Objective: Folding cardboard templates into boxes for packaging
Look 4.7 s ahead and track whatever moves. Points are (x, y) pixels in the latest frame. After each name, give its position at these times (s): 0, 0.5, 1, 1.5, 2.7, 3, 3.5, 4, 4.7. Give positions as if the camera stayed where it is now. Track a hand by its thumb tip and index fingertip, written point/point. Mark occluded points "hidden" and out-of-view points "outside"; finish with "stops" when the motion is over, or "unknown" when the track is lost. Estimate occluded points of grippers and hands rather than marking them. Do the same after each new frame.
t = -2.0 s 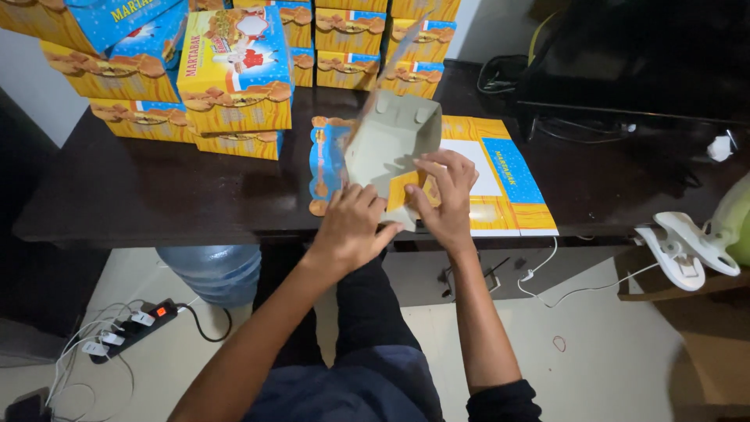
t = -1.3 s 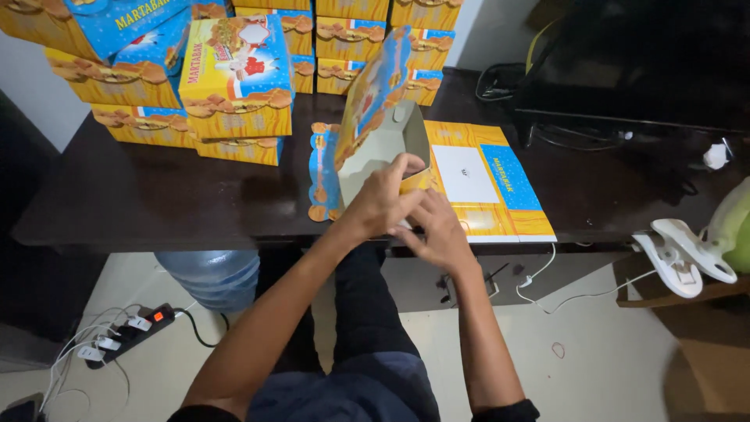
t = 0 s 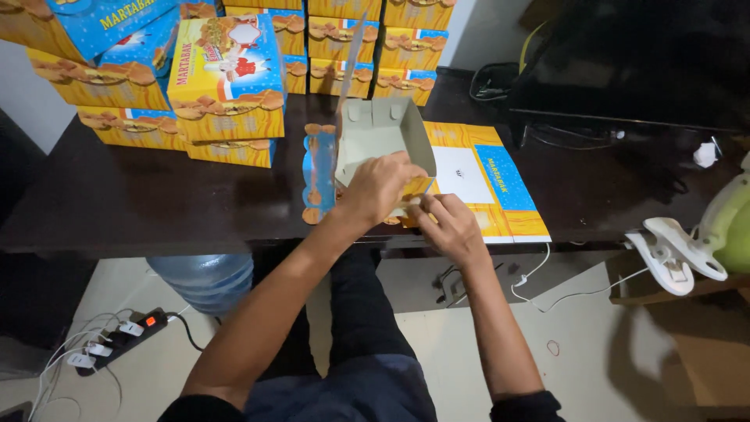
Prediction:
yellow and blue martabak cardboard box with open lid: (382, 144) (393, 150) (376, 150) (369, 149) stops
left hand: (419, 179)/(427, 185) (421, 194)/(437, 191) (428, 215)/(436, 196) (419, 210)/(424, 188) (407, 187)/(415, 184) (409, 179)/(412, 178) (416, 182)/(408, 189) (405, 190)/(411, 192) (409, 202)/(420, 200)
right hand: (415, 211)/(412, 209) (430, 202)/(431, 209) (433, 195)/(433, 202) (401, 202)/(432, 160) (411, 203)/(416, 164) (408, 203)/(421, 162) (413, 203)/(431, 170) (419, 174)/(414, 179) (427, 178)/(424, 185)

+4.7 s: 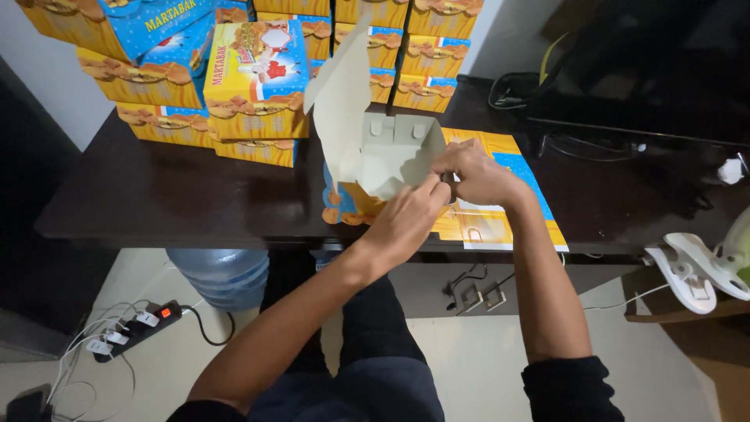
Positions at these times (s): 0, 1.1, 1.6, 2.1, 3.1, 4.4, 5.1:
yellow and blue martabak cardboard box with open lid: (384, 155) (386, 159) (389, 151) (392, 147) (396, 144) (397, 145) (404, 153)
left hand: (427, 207)/(438, 205) (358, 197)/(359, 197) (391, 185)/(390, 191) (406, 188)/(410, 191) (437, 195)/(432, 181) (438, 186)/(442, 193) (411, 190)/(407, 205)
right hand: (445, 184)/(441, 191) (417, 210)/(422, 180) (402, 217)/(394, 201) (409, 211)/(406, 218) (409, 220)/(404, 226) (411, 213)/(416, 222) (403, 213)/(410, 221)

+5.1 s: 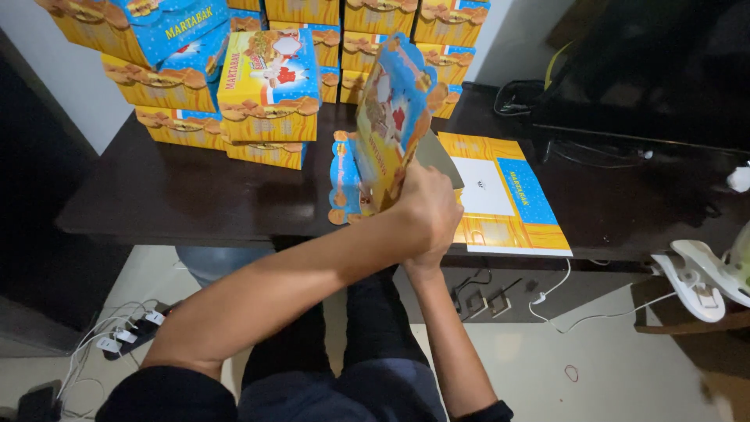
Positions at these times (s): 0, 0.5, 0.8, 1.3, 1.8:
yellow and blue martabak cardboard box with open lid: (407, 150) (403, 161) (416, 177) stops
left hand: (414, 187)/(410, 201) (389, 207)/(386, 208) (387, 216)/(390, 219) (388, 207)/(396, 204) (385, 211)/(410, 199)
right hand: (405, 208)/(412, 216) (427, 173)/(421, 170) (385, 206)/(366, 213) (381, 189)/(378, 203) (383, 197)/(372, 202)

